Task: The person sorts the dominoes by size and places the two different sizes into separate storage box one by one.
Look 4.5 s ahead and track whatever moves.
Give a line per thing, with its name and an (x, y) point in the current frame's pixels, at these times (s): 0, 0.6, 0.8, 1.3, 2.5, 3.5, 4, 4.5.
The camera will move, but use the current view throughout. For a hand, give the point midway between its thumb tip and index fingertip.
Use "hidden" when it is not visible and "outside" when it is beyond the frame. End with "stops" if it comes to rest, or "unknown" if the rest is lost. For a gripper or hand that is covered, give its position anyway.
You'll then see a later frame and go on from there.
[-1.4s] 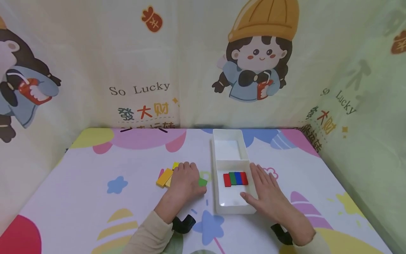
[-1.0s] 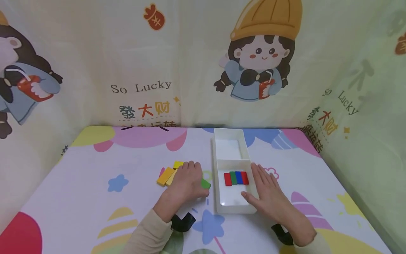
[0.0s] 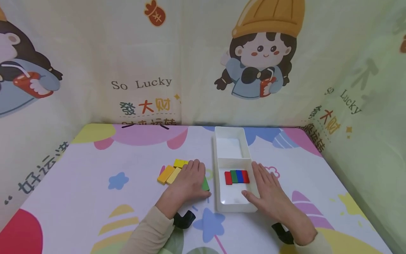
light green domino: (206, 184) (205, 183) (204, 183) (204, 183) (205, 181) (210, 166) (220, 158) (230, 154)
left hand: (206, 185) (203, 182) (202, 183) (203, 183) (206, 183) (210, 166) (219, 157) (229, 151)

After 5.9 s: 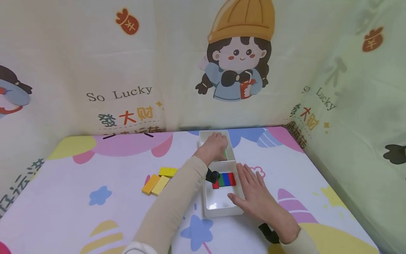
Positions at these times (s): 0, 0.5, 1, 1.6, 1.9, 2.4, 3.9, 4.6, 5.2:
bright yellow domino: (168, 172) (168, 172) (168, 172) (168, 172) hidden hidden (171, 171) (178, 176) (179, 178)
left hand: (225, 153) (228, 156) (228, 155) (213, 144) (200, 145) (184, 153) (168, 171) (177, 177) (181, 181)

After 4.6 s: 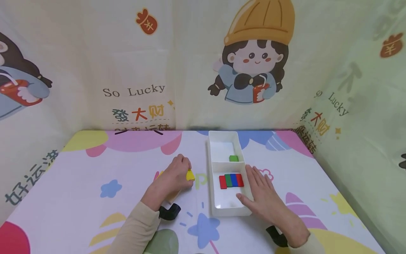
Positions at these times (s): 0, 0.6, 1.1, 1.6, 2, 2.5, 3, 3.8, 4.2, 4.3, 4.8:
bright yellow domino: (190, 176) (191, 178) (192, 178) (191, 177) (192, 173) (194, 166) (201, 157) (217, 152) (223, 150) (224, 151) (229, 155)
left hand: (189, 177) (192, 181) (193, 181) (193, 179) (194, 176) (197, 168) (203, 159) (220, 154) (225, 154) (225, 153) (230, 156)

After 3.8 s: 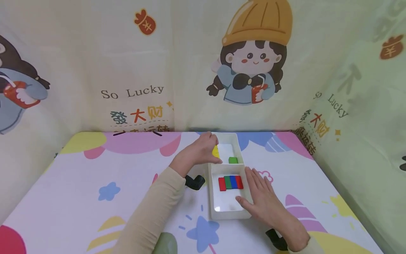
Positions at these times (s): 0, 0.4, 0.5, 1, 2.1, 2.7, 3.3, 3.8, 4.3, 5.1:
bright yellow domino: (215, 151) (222, 150) (222, 150) (228, 154) (229, 158) (225, 160) stops
left hand: (218, 155) (224, 154) (224, 154) (229, 156) (230, 162) (231, 153) (220, 152) (207, 154) (194, 160) (180, 181)

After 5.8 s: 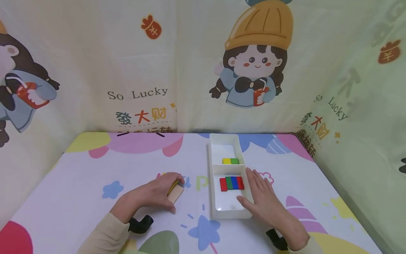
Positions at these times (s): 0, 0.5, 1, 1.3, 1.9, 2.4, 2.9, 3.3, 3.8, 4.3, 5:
natural wood domino: (175, 193) (176, 190) (178, 185) (180, 183) (190, 173) (202, 159) (213, 151) (220, 151) (222, 154) (223, 155) (222, 161)
left hand: (178, 200) (178, 196) (182, 189) (184, 188) (194, 176) (207, 160) (218, 154) (225, 152) (225, 156) stops

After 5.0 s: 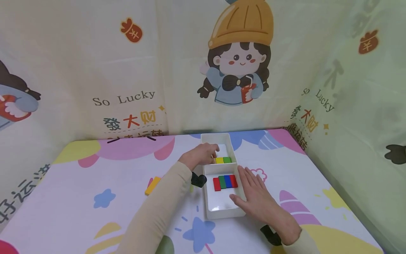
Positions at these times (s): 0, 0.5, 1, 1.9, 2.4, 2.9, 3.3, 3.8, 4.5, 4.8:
pale yellow domino: (159, 188) (159, 188) (159, 188) (159, 188) (159, 188) (159, 188) (159, 188) (157, 188) (163, 184) (171, 184)
left hand: (218, 158) (217, 156) (206, 155) (178, 163) (165, 173) (164, 182) (162, 189) (162, 190) (169, 186) (175, 184)

